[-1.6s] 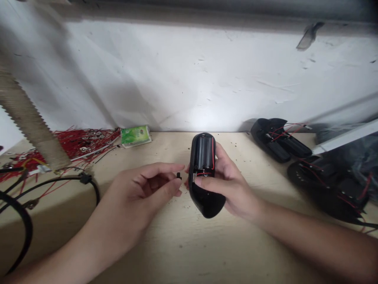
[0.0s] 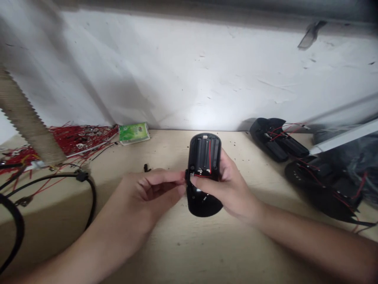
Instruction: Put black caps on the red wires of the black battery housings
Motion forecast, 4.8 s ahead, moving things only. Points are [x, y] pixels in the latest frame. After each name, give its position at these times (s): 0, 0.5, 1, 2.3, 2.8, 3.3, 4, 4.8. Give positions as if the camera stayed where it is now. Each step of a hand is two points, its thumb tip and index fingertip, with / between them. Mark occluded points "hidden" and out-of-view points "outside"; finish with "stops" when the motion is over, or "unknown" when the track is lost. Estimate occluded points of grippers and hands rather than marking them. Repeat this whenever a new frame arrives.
black battery housing with red wires: [204, 174] [205, 180] [209, 192] [194, 195] [192, 198] [193, 196] [202, 187] [190, 174]
left hand: [199, 192]/[202, 183] [194, 188]/[195, 183] [209, 205]/[210, 186] [204, 216]/[201, 185] [199, 227]/[204, 190] unknown
right hand: [189, 178]/[198, 161] [189, 190]/[193, 164] [202, 206]/[186, 160] outside/[166, 202] [182, 226]/[165, 186] [170, 240]/[153, 199] [186, 186]/[185, 151] [186, 180]/[195, 151]

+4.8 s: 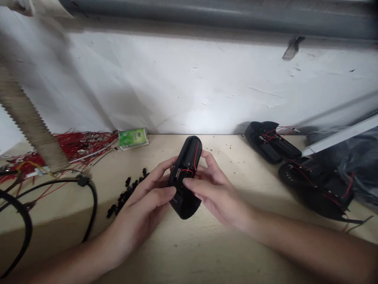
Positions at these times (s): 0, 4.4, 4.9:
right hand: [182, 183]/[191, 155] [180, 181]/[178, 185] unknown

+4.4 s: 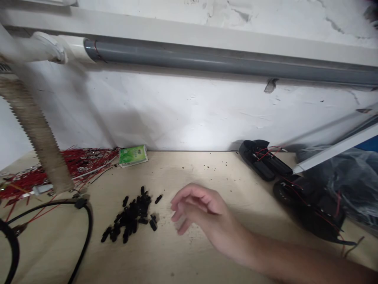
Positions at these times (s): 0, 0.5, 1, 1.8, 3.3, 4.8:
black battery housing with red wires: [256, 161] [256, 161] [239, 158] [175, 187] [181, 191] [189, 193]

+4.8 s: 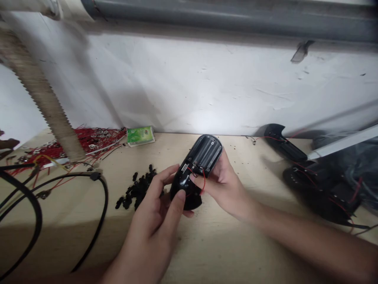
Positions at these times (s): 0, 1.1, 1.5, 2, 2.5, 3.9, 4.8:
black battery housing with red wires: [196, 171] [204, 173] [206, 169] [206, 169] [206, 170] [206, 172] [204, 173]
small black cap: hidden hidden [166, 176] [170, 171] [179, 167] [178, 169] [179, 172]
left hand: [186, 188]/[182, 170] [178, 200]/[172, 172] [166, 173]/[160, 179] [166, 172]/[168, 180] [184, 169]/[184, 157] [180, 173]/[184, 165] [187, 177]/[183, 168]
right hand: [190, 175]/[201, 155] [191, 173]/[206, 144] [193, 171]/[207, 143] [193, 170]/[206, 145] [192, 171]/[203, 147] [193, 173]/[202, 147] [190, 176]/[200, 154]

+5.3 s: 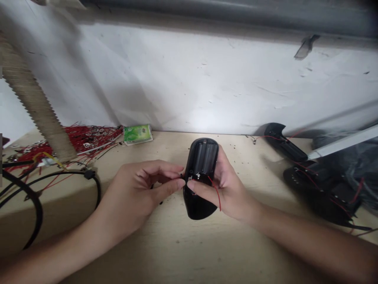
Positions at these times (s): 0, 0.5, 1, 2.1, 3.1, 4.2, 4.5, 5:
black battery housing with red wires: [201, 178] [200, 180] [199, 182] [200, 197] [193, 193] [198, 190] [199, 188] [193, 181]
left hand: [185, 183]/[188, 175] [185, 185]/[184, 183] [188, 185]/[188, 179] [207, 210]/[216, 188] [202, 207]/[207, 175] [200, 201]/[200, 158] [205, 225]/[187, 151] [192, 196]/[192, 157]
right hand: [188, 183]/[198, 158] [186, 185]/[194, 155] [186, 186]/[194, 155] [195, 221]/[169, 158] [188, 227]/[178, 153] unknown

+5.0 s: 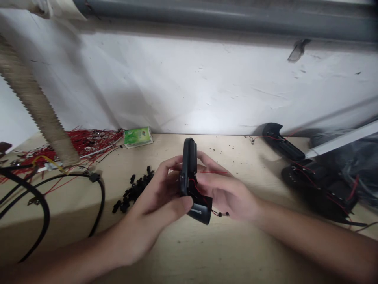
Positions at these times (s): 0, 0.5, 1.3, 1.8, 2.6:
black battery housing with red wires: [193, 181] [188, 181] [199, 190] [186, 178] [190, 180]
left hand: [192, 197]/[191, 159] [176, 185]/[188, 161] [199, 207]/[208, 162] [171, 177]/[186, 155] [175, 180]/[183, 154]
right hand: [193, 177]/[185, 158] [187, 188]/[191, 153] [188, 189]/[200, 166] [196, 192]/[193, 145] [188, 190]/[193, 145]

